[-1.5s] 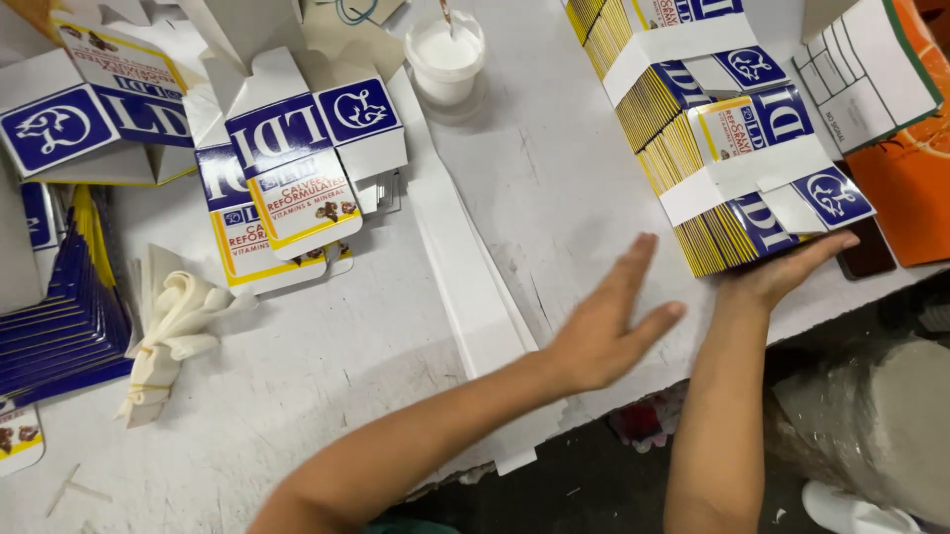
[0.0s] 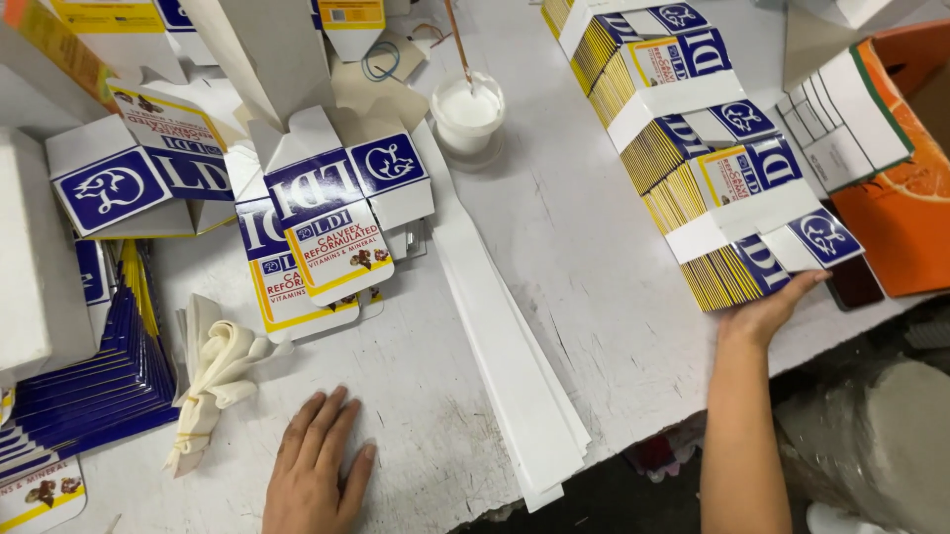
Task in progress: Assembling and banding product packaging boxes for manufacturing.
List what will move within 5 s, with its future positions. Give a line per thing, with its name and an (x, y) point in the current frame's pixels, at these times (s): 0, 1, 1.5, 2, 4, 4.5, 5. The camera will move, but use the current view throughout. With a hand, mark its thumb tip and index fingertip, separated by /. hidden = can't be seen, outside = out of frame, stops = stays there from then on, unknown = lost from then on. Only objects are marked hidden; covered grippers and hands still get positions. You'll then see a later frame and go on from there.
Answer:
banded bundle of flat LDI cartons: (747, 225) (741, 208) (786, 201) (862, 148) (763, 226) (808, 156) (511, 220)
banded bundle of flat LDI cartons: (680, 104) (685, 97) (801, 70) (838, 4) (690, 118) (728, 28) hidden
banded bundle of flat LDI cartons: (616, 18) (592, 24) outside outside outside outside outside
left hand: (369, 448)/(350, 404) (373, 448)/(355, 404) (396, 384)/(387, 326) outside outside (581, 159)/(596, 98) outside
right hand: (825, 279)/(808, 254) (799, 253)/(808, 239) (811, 256)/(801, 220) (858, 253)/(857, 216) (812, 304)/(787, 289) (782, 254)/(786, 238) (596, 190)/(630, 166)

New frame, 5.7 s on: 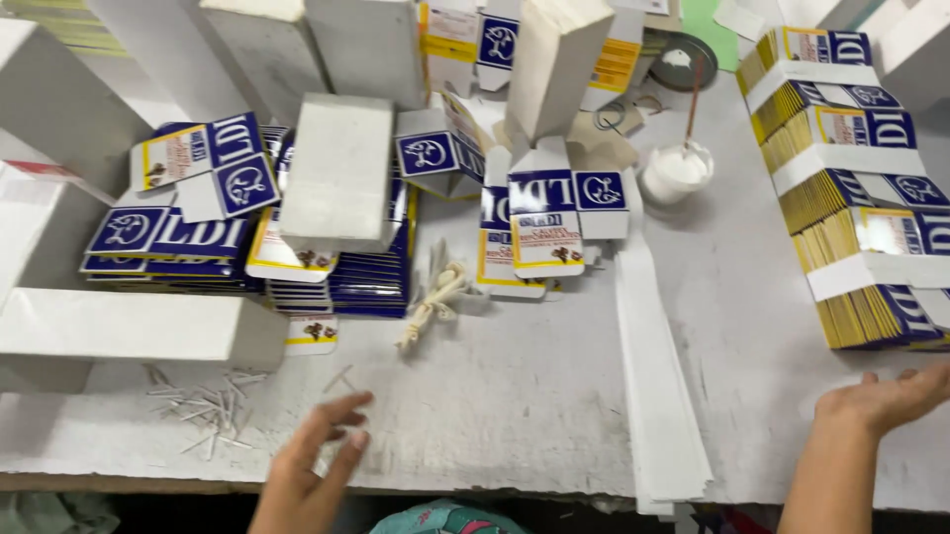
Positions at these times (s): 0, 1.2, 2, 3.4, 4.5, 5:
stack of flat LDI cartons: (200, 166) (244, 89) (290, 252) (441, 382) hidden hidden
stack of flat LDI cartons: hidden hidden hidden (245, 222) (287, 259) (284, 258)
left hand: (370, 441)/(373, 404) (221, 132)/(213, 128) (276, 225)/(254, 216) (422, 368)/(425, 376) (307, 243)/(334, 196) (299, 250)/(312, 202)
right hand: (936, 371)/(946, 358) (541, 372)/(551, 345) (549, 371)/(554, 345) (470, 416)/(526, 341) unknown

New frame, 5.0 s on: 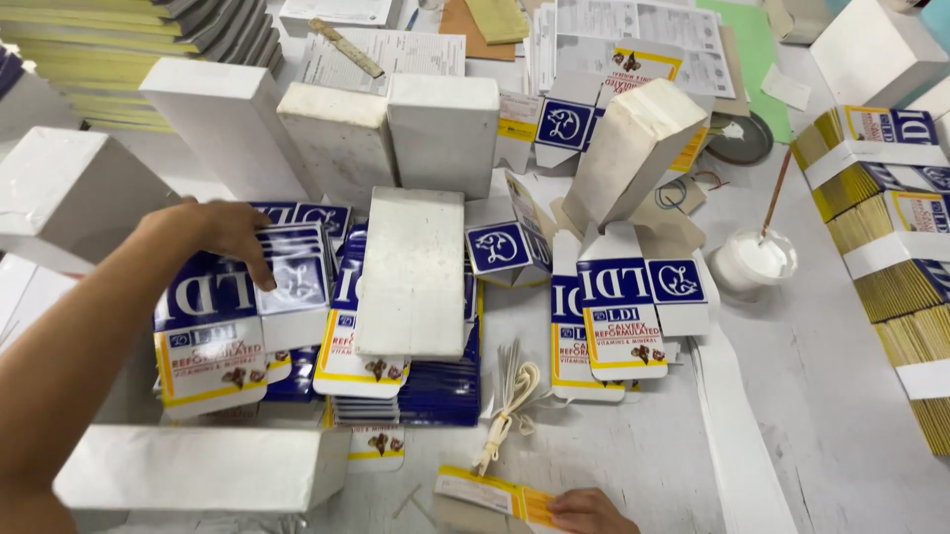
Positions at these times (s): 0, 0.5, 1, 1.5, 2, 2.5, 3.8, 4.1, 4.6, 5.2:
stack of flat LDI cartons: hidden (573, 455) (554, 488) outside (558, 533) (625, 506) outside outside outside outside

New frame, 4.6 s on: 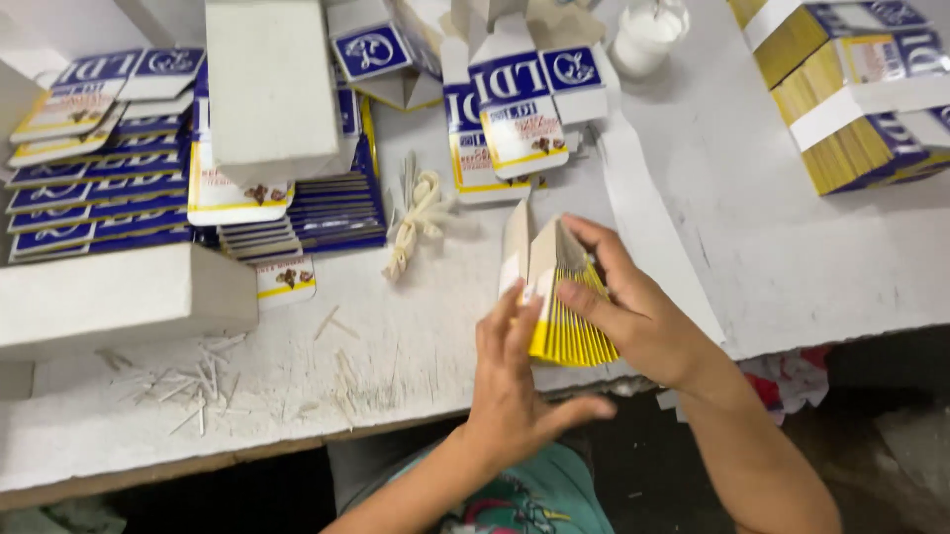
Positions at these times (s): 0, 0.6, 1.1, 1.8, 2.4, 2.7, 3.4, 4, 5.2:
knotted bundle of cream strips: (416, 220) (416, 220) (436, 87) (435, 150) stops
stack of flat LDI cartons: (564, 297) (550, 292) (534, 297) (534, 300) (527, 298) (530, 294) (543, 285) (547, 285) (589, 301)
left hand: (596, 383)/(510, 297) (552, 319)/(515, 211) (450, 149)/(400, 95) (498, 316)/(490, 260) (480, 319)/(478, 247) (496, 317)/(479, 250) (532, 303)/(522, 256) (553, 318)/(529, 262) (408, 334)/(417, 238)
right hand: (569, 280)/(563, 225) (552, 286)/(538, 212) (555, 294)/(544, 280) (544, 290)/(520, 232) (551, 286)/(546, 208) (558, 279)/(555, 203) (558, 273)/(552, 204) (560, 270)/(555, 202) (619, 282)/(591, 203)

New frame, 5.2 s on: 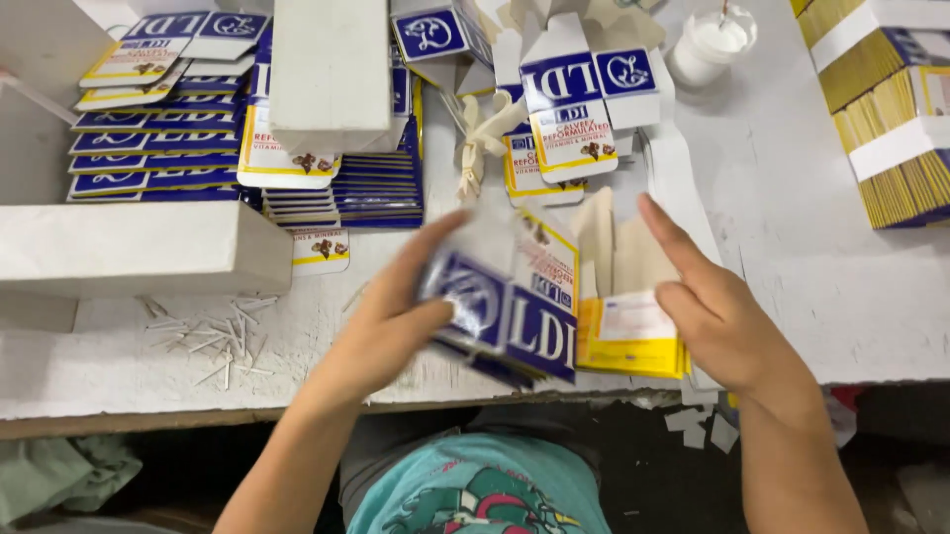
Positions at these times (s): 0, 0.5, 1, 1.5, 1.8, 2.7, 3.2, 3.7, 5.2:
stack of flat LDI cartons: (631, 304) (619, 301) (616, 311) (586, 299) (611, 297) (625, 289) (608, 286) (601, 310) (632, 299)
stack of flat LDI cartons: (505, 304) (371, 310) (363, 293) stops
small bunch of flat LDI cartons: (166, 50) (166, 50) (166, 50) (166, 50) (166, 50) (166, 50) (166, 50) (130, 4) (583, 283)
left hand: (445, 313)/(465, 218) (333, 356)/(331, 318) (402, 384)/(344, 281) (612, 356)/(582, 256) (601, 352)/(601, 291) (608, 323)/(610, 272) (596, 298)/(573, 212) (226, 72)/outside (573, 248)/(588, 245)
right hand: (665, 289)/(647, 204) (675, 292)/(670, 199) (662, 302)/(661, 206) (601, 292)/(634, 198) (635, 279)/(626, 221) (650, 285)/(622, 237) (618, 306)/(646, 222) (661, 329)/(675, 229) (636, 294)/(644, 281)

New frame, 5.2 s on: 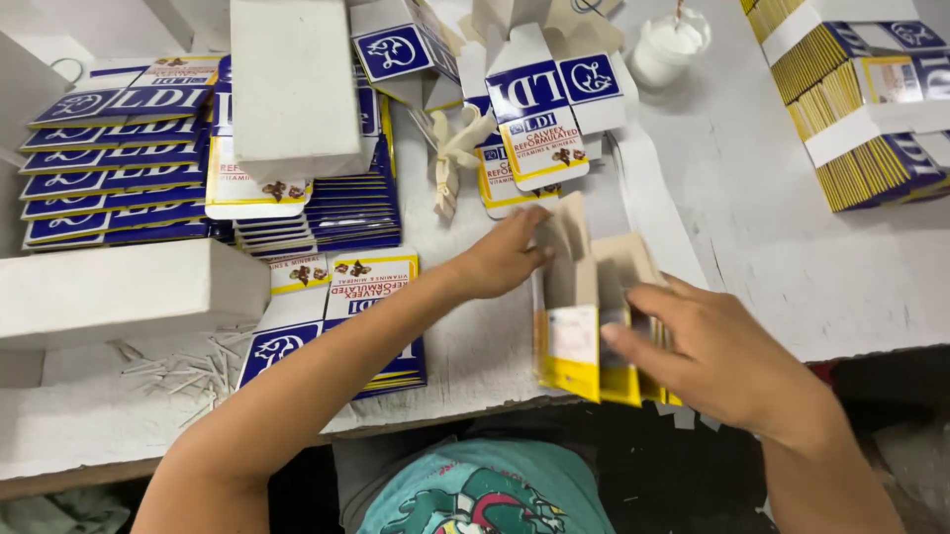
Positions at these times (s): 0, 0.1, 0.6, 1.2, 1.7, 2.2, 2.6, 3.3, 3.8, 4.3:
stack of flat LDI cartons: (616, 319) (608, 314) (588, 306) (566, 305) (596, 310) (599, 311) (623, 316) (622, 314) (588, 343) (671, 319)
fanned batch of flat LDI cartons: (122, 148) (122, 148) (122, 148) (122, 148) (145, 140) (121, 113) (68, 81) (590, 286) (540, 264) (472, 203)
left hand: (555, 269)/(569, 264) (570, 271)/(540, 217) (597, 354)/(561, 258) (461, 253)/(474, 178) (210, 116)/(185, 77) (190, 129)/(153, 97) outside (561, 307)/(525, 257) (560, 301)/(550, 220) (381, 235)/(379, 217)
right hand: (618, 320)/(625, 303) (603, 330)/(636, 324) (591, 297)/(626, 323) (607, 327)/(614, 228) (615, 325)/(601, 310) (619, 326)/(614, 312) (651, 336)/(634, 325) (628, 286)/(649, 300) (564, 281)/(571, 299) (695, 297)/(670, 273)

